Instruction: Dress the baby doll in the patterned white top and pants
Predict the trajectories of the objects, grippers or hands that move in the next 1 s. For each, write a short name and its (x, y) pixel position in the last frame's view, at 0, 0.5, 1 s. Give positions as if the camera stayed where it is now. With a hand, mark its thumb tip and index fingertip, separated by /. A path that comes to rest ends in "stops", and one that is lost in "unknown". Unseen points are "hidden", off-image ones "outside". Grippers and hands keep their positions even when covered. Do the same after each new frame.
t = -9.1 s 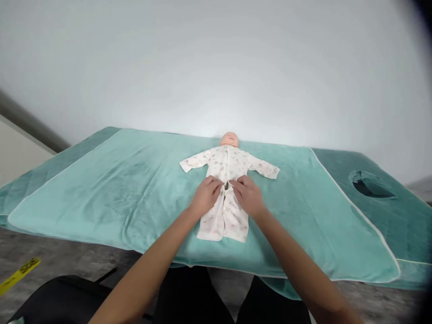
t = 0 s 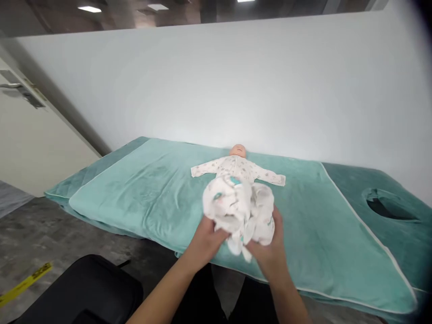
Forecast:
bundle of white baby clothes: (238, 212) (303, 192) hidden
left hand: (228, 219)/(224, 198) (238, 235)/(244, 228) (221, 185)/(224, 181)
right hand: (243, 232)/(266, 202) (303, 198)/(320, 189) unknown

